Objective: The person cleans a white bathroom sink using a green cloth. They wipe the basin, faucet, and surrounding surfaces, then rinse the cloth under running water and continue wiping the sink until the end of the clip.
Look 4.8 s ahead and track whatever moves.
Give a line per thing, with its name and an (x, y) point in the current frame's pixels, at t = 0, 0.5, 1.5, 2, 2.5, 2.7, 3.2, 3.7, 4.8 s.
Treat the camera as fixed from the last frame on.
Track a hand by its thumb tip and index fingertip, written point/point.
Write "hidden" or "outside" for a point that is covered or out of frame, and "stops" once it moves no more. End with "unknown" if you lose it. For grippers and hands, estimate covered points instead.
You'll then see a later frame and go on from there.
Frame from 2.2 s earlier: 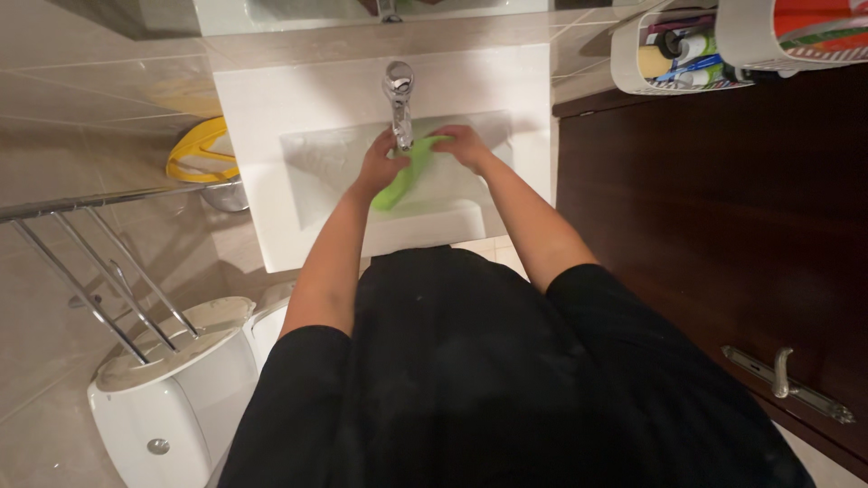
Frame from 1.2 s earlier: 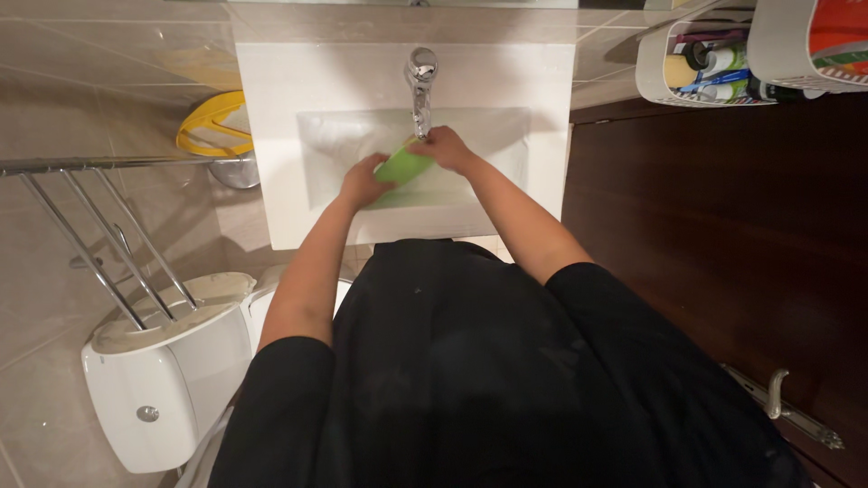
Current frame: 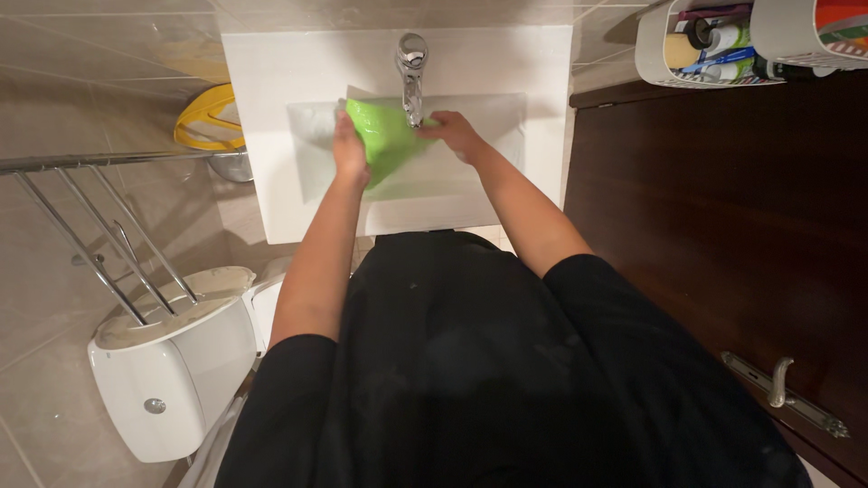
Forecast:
green cloth: (384, 136) (437, 127) (430, 138) (402, 125) (410, 134) (413, 137) (420, 146) (416, 140) (390, 120)
left hand: (345, 117)/(353, 115) (406, 131)/(403, 120) (428, 112)/(425, 126) (386, 117)/(385, 116) (377, 128)/(403, 122) (376, 125)/(402, 118) (388, 119)/(411, 117) (384, 118)/(400, 115) (369, 110)/(397, 120)
right hand: (420, 132)/(423, 125) (461, 110)/(464, 97) (432, 108)/(416, 112) (394, 122)/(389, 115) (386, 116)/(396, 131) (386, 116)/(394, 126) (423, 126)/(418, 114) (422, 113)/(403, 122) (377, 109)/(379, 127)

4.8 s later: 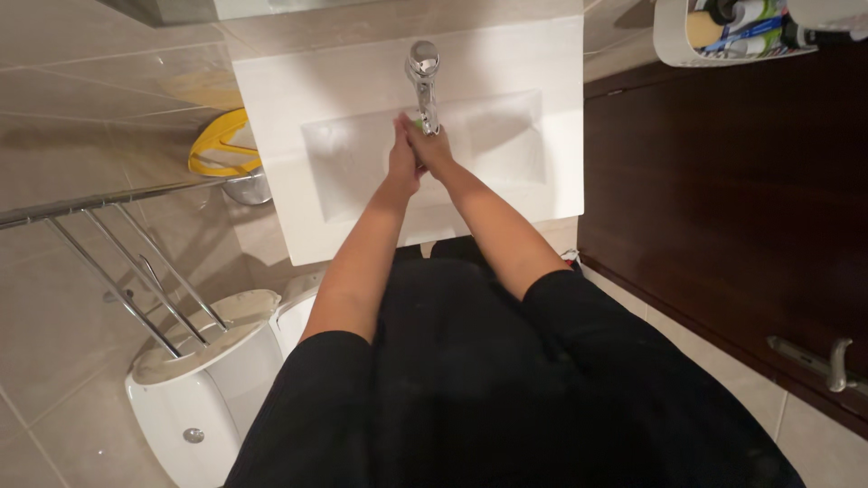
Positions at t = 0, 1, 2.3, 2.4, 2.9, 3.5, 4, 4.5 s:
green cloth: (418, 129) (437, 145) (428, 152) (434, 153) (423, 156) (440, 151) (421, 151) (428, 157)
left hand: (397, 121)/(423, 129) (418, 128)/(417, 119) (393, 168)/(394, 168) (392, 169)/(392, 168) (407, 150)/(405, 153) (410, 128)/(430, 127) (422, 120)/(408, 140) (434, 134)/(425, 131)
right hand: (406, 120)/(408, 137) (463, 146)/(467, 127) (404, 132)/(417, 146) (415, 130)/(422, 142) (418, 141)/(418, 125) (455, 138)/(451, 121) (445, 149)/(439, 134) (416, 108)/(426, 133)

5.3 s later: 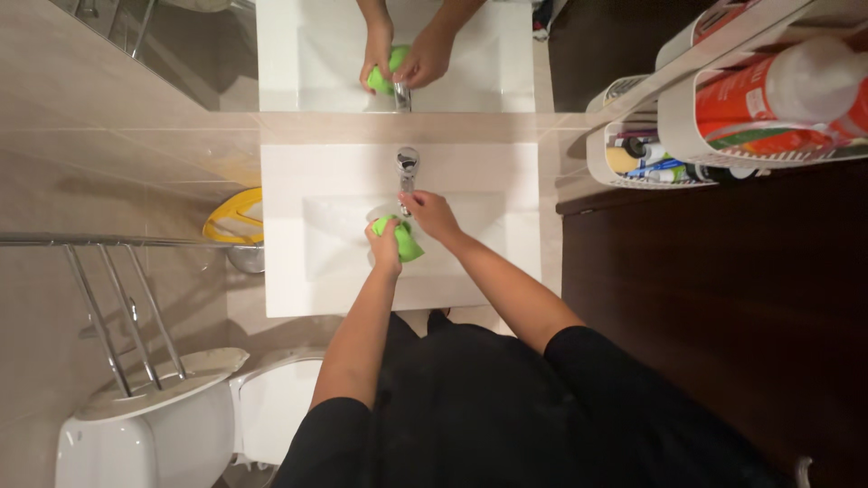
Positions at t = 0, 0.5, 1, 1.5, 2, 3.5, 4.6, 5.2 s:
green cloth: (399, 237) (428, 247) (456, 243) (358, 247) (330, 185) (321, 271) (399, 287) (315, 294)
left hand: (395, 218)/(379, 219) (412, 233)/(407, 229) (373, 248)/(361, 240) (338, 257)/(323, 249) (335, 258)/(318, 247) (248, 305)/(236, 292) (305, 292)/(298, 269) (341, 297)/(339, 274)
right hand: (403, 196)/(412, 209) (424, 251)/(433, 225) (442, 234)/(454, 238) (362, 250)/(372, 218) (330, 205)/(317, 182) (327, 282)/(321, 276) (378, 319)/(387, 297) (418, 327)/(408, 320)

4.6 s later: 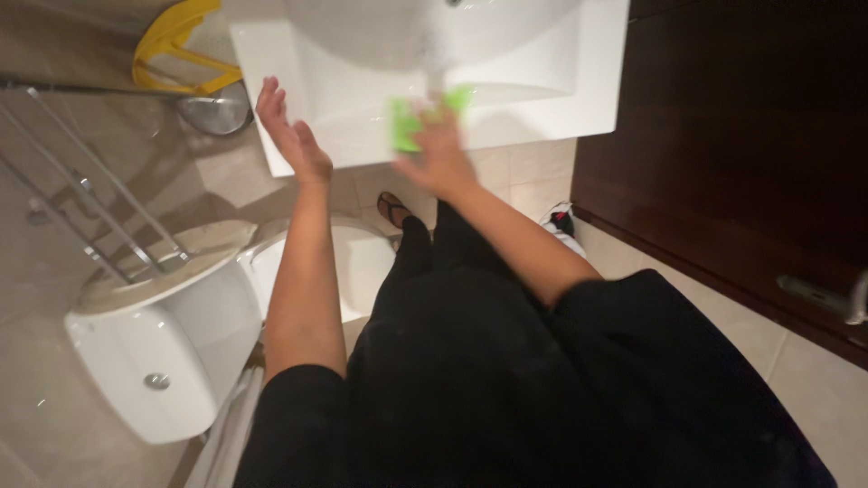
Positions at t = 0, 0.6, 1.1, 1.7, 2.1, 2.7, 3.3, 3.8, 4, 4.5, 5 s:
green cloth: (425, 119) (313, 134) (277, 92) (246, 41) (207, 6) (258, 93) outside outside outside outside outside
left hand: (300, 128)/(283, 97) (349, 138)/(340, 104) (309, 102)/(287, 62) (274, 43)/(250, 4) (249, 18)/outside (290, 98)/(265, 60) (182, 5)/outside (272, 41)/outside (269, 44)/outside (265, 40)/outside (264, 38)/outside
right hand: (400, 163)/(409, 134) (454, 171)/(441, 163) (494, 136)/(486, 127) (485, 98)/(480, 84) (462, 104)/(456, 87) (463, 109)/(457, 88) outside outside outside outside outside

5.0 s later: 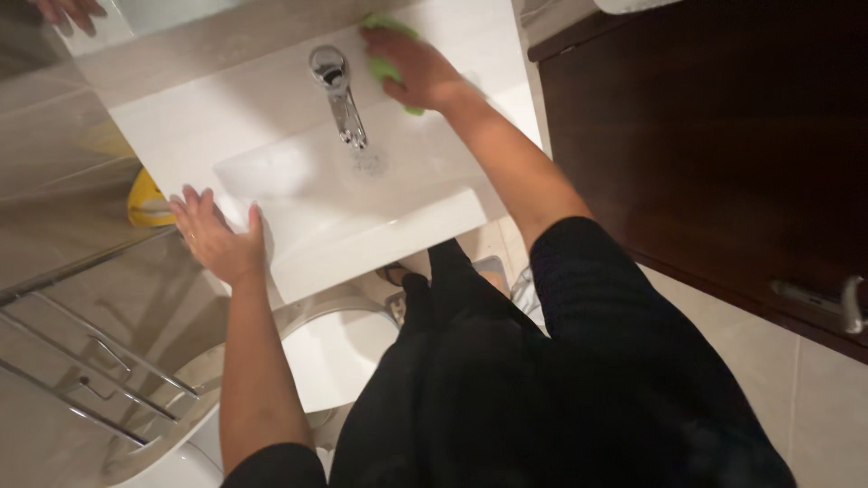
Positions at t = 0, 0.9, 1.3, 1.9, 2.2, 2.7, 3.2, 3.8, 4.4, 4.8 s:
green cloth: (389, 61) (485, 63) (485, 71) (494, 119) (481, 85) (495, 85) (492, 103) (403, 220) (396, 231) (293, 279)
left hand: (256, 208)/(212, 191) (262, 203)/(219, 185) (264, 203)/(216, 185) (264, 196)/(220, 179) (258, 201)/(215, 181) (271, 199)/(221, 182) (268, 200)/(200, 183) (307, 241)/(287, 230) (245, 304)/(227, 290) (259, 325)/(240, 311)
right hand: (393, 80)/(378, 44) (486, 62)/(490, 34) (490, 64)/(496, 37) (496, 119)/(499, 90) (498, 85)/(500, 64) (502, 86)/(502, 62) (513, 113)/(512, 86) (401, 225)/(392, 200) (398, 239)/(389, 214) (308, 281)/(296, 260)

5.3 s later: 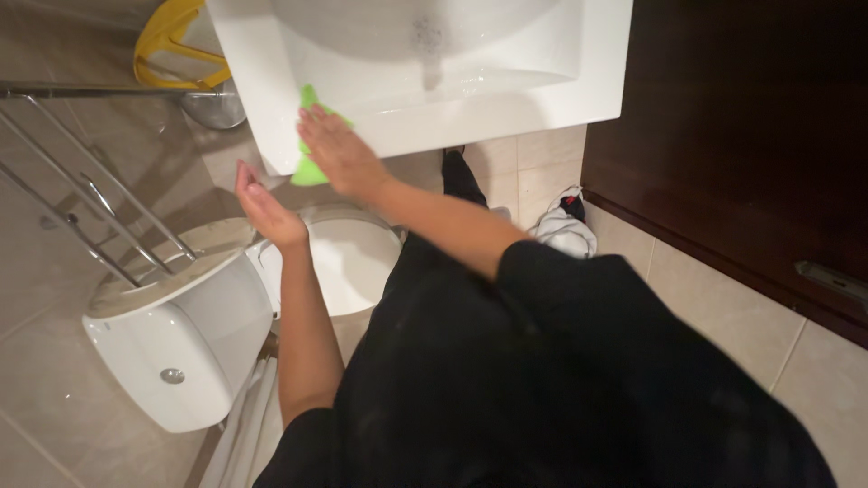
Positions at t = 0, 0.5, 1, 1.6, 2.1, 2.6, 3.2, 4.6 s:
green cloth: (315, 140) (433, 111) (544, 86) (502, 89) (476, 92) (366, 58) (369, 55) (332, 94)
left hand: (257, 185)/(245, 161) (324, 146)/(303, 117) (334, 143)/(320, 119) (335, 137)/(312, 116) (377, 160)/(371, 105) (378, 161)/(370, 105) (366, 163)/(358, 109) (376, 169)/(370, 118)
right hand: (329, 158)/(320, 127) (436, 126)/(433, 96) (523, 112)/(523, 84) (497, 98)/(498, 82) (457, 91)/(452, 82) (371, 57)/(363, 44) (374, 47)/(363, 36) (337, 88)/(331, 89)

